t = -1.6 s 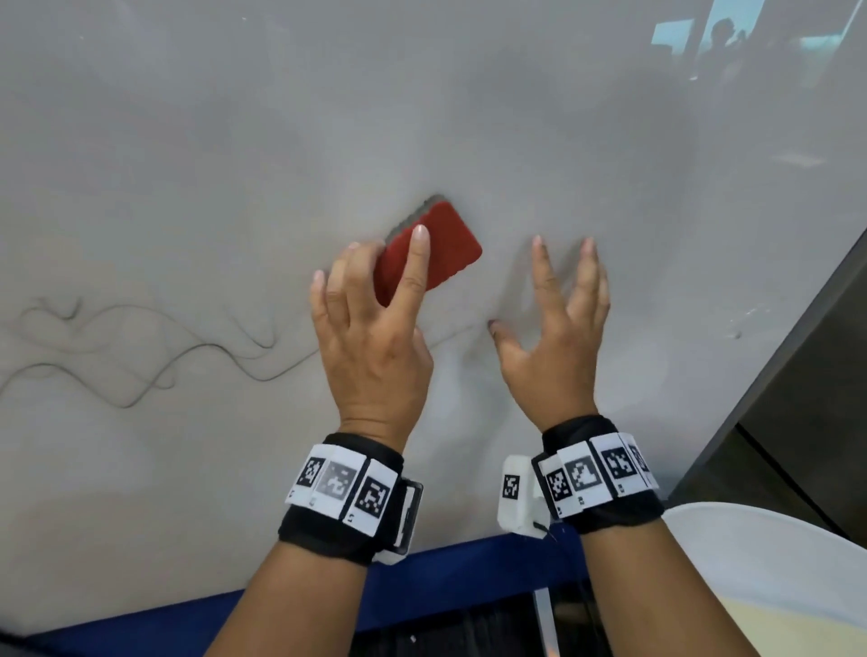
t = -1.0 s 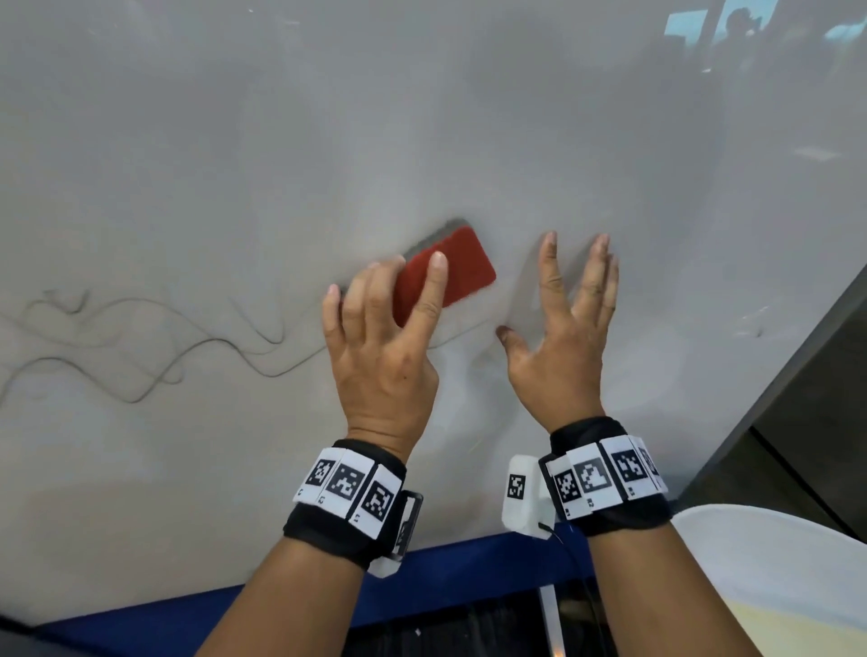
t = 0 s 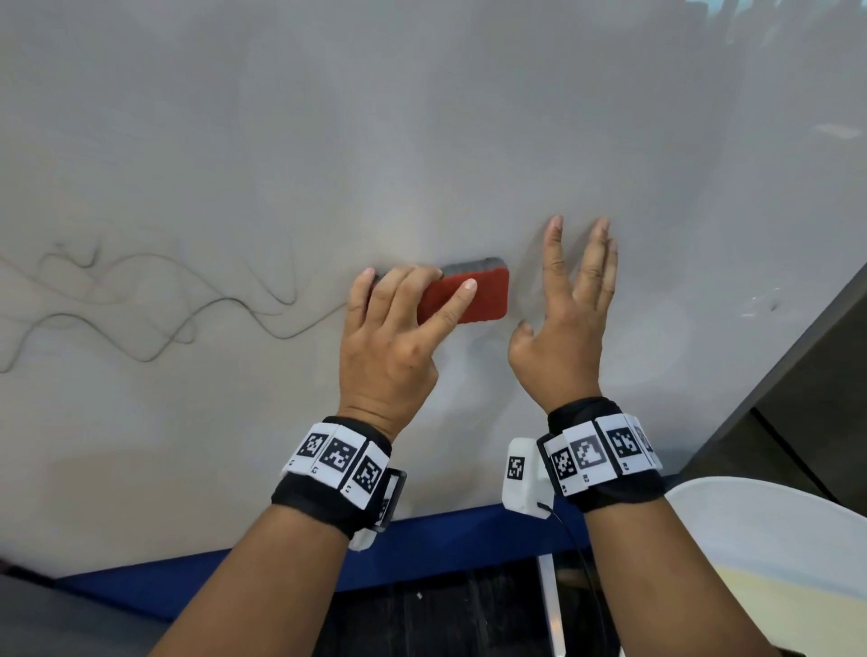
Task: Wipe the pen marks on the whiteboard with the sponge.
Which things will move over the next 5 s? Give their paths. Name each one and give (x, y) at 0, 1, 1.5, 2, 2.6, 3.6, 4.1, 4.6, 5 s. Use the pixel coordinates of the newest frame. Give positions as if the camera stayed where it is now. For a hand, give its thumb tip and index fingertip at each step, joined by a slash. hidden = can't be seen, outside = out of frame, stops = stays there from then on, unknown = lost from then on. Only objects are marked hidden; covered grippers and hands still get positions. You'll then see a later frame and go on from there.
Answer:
red and grey sponge: (444, 295) (435, 239) (446, 264) (470, 238) (434, 272) (386, 275) (358, 283) (391, 275) (380, 272)
left hand: (404, 320)/(457, 273) (388, 278)/(433, 218) (403, 289)/(453, 242) (373, 314)/(315, 166) (371, 311)/(316, 168) (303, 342)/(252, 208) (285, 345)/(245, 217) (276, 349)/(233, 223) (276, 347)/(218, 220)
right hand: (534, 327)/(561, 223) (534, 327)/(562, 222) (491, 312)/(522, 214) (443, 296)/(509, 257) (397, 318)/(461, 296) (351, 317)/(413, 274) (343, 329)/(392, 278) (346, 312)/(416, 278) (339, 314)/(402, 274)

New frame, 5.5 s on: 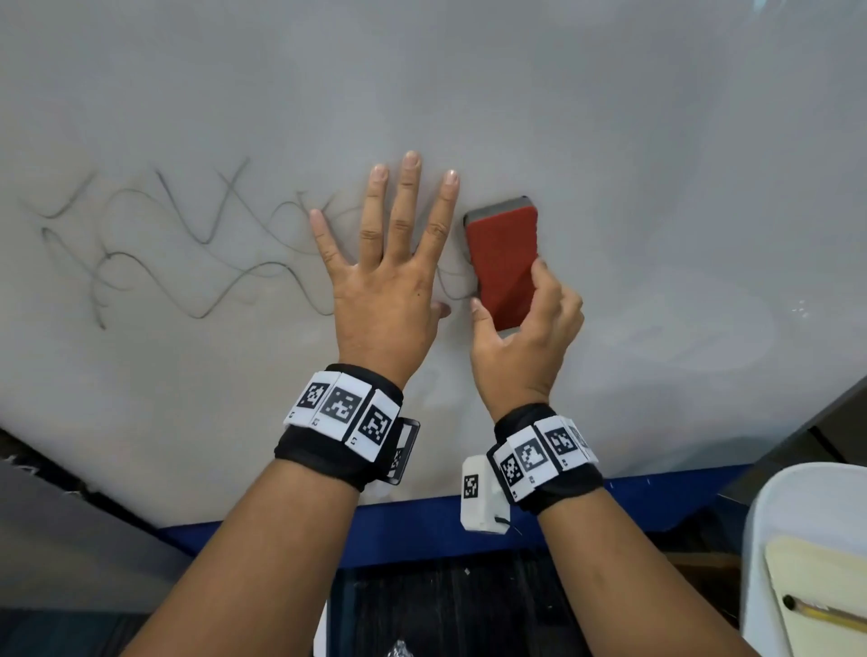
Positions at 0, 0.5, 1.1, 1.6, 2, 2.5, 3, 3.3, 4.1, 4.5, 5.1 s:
red and grey sponge: (504, 263) (539, 248) (469, 248) (458, 243) (442, 237) (407, 222) (413, 228) (393, 217) (359, 228) (343, 206) (335, 259)
left hand: (444, 310)/(440, 181) (432, 309)/(428, 190) (477, 290)/(427, 198) (460, 293)/(412, 214) (409, 297)/(420, 207) (389, 291)/(377, 194) (393, 290)/(387, 207) (377, 289)/(360, 197) (352, 295)/(314, 212) (342, 277)/(297, 185) (307, 300)/(323, 222)
right hand: (473, 306)/(532, 265) (485, 284)/(557, 257) (479, 275)/(476, 291) (522, 279)/(565, 216) (501, 283)/(545, 210) (468, 297)/(536, 211) (453, 293)/(503, 198) (436, 299)/(495, 206) (422, 294)/(450, 194) stops

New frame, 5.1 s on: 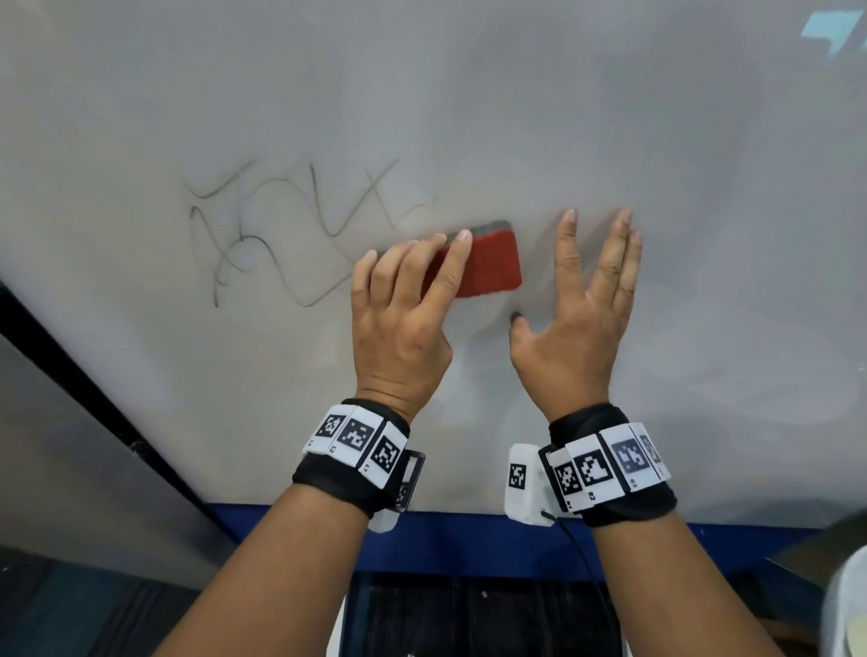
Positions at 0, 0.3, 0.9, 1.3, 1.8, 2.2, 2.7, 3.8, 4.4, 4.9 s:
red and grey sponge: (452, 265) (446, 296) (452, 296) (449, 284) (436, 289) (430, 262) (431, 245) (415, 241) (386, 275) (385, 266)
left hand: (416, 302)/(449, 229) (413, 327)/(448, 266) (411, 320)/(418, 242) (411, 339)/(339, 218) (409, 336)/(339, 216) (405, 336)/(334, 213) (401, 337)/(336, 221) (366, 323)/(301, 206) (361, 324)/(297, 205) (353, 321)/(297, 209)
right hand: (518, 313)/(578, 217) (520, 317)/(576, 218) (458, 323)/(475, 265) (463, 315)/(469, 263) (450, 321)/(451, 268) (447, 299)/(453, 245) (443, 287)/(455, 219) (420, 286)/(435, 219) (393, 310)/(403, 245) (388, 301)/(406, 239)

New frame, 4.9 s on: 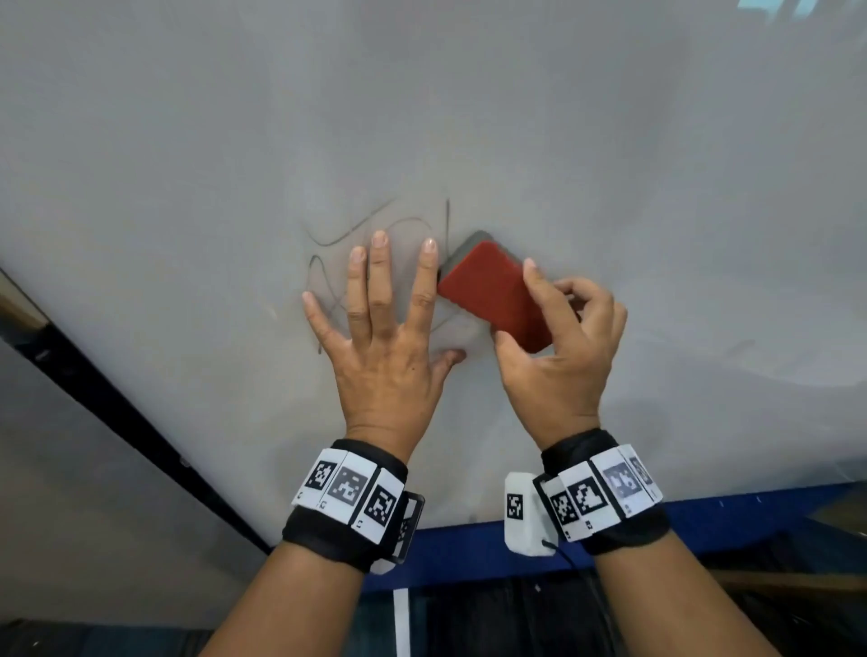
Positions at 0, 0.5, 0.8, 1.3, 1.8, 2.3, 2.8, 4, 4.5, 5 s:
red and grey sponge: (503, 293) (513, 258) (488, 278) (472, 282) (427, 307) (452, 283) (454, 273) (446, 268) (506, 204) (451, 201)
left hand: (460, 350)/(419, 246) (423, 343)/(342, 227) (420, 343)/(327, 228) (418, 346)/(327, 228) (388, 340)/(302, 215) (386, 347)/(304, 225) (364, 352)/(274, 227) (396, 327)/(291, 186) (392, 328)/(294, 188) (387, 328)/(294, 194)
right hand: (505, 326)/(529, 264) (496, 304)/(544, 246) (475, 321)/(518, 264) (456, 325)/(500, 269) (432, 343)/(448, 282) (428, 327)/(477, 276) (426, 316)/(481, 270) (453, 311)/(477, 244) (472, 253)/(539, 197) (435, 254)/(483, 190)

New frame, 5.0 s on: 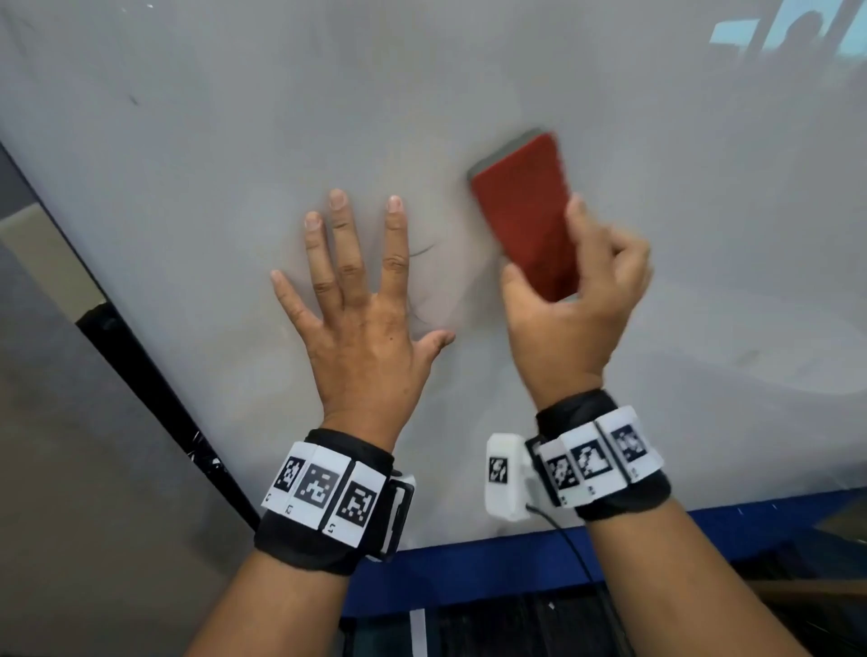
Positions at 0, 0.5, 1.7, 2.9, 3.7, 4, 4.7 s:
red and grey sponge: (531, 215) (469, 265) (478, 249) (427, 291) (400, 331) (444, 296) (516, 359)
left hand: (454, 337)/(385, 207) (445, 340)/(343, 223) (405, 376)/(339, 253) (384, 386)/(312, 270) (370, 386)/(312, 278) (373, 389)/(310, 281) (493, 400)/(485, 316)
right hand: (512, 265)/(563, 205) (464, 304)/(503, 244) (461, 292)/(513, 236) (412, 332)/(454, 285) (382, 365)/(427, 322) (423, 336)/(471, 292) (531, 388)/(528, 319)

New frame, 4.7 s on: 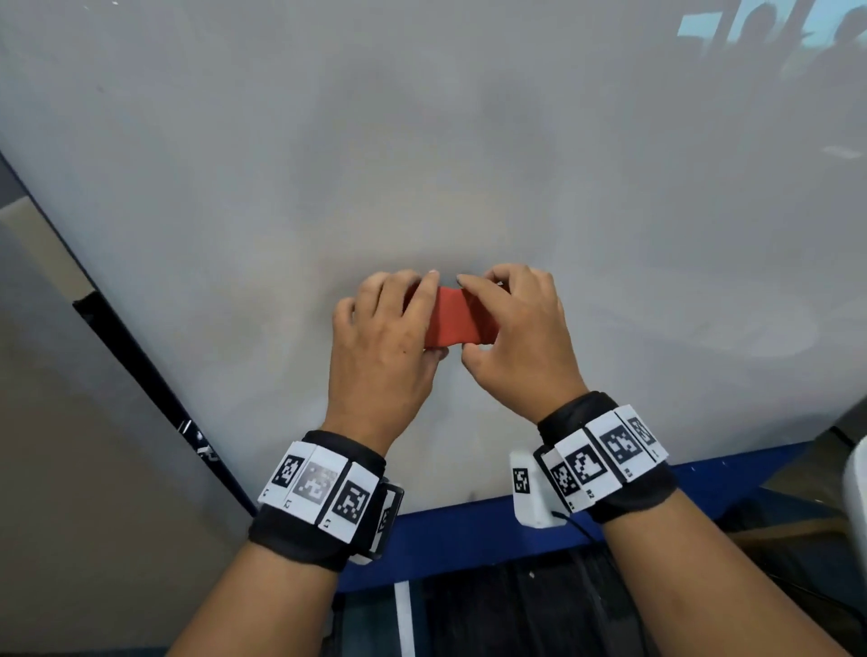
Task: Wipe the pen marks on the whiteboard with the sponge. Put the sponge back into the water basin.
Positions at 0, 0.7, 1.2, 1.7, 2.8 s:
red and grey sponge: (455, 316) (695, 338) (774, 356) outside outside
left hand: (437, 353)/(425, 278) (651, 367)/(672, 309) (726, 370)/(756, 321) outside outside
right hand: (469, 341)/(463, 280) (729, 363)/(714, 303) (803, 383)/(795, 324) outside outside

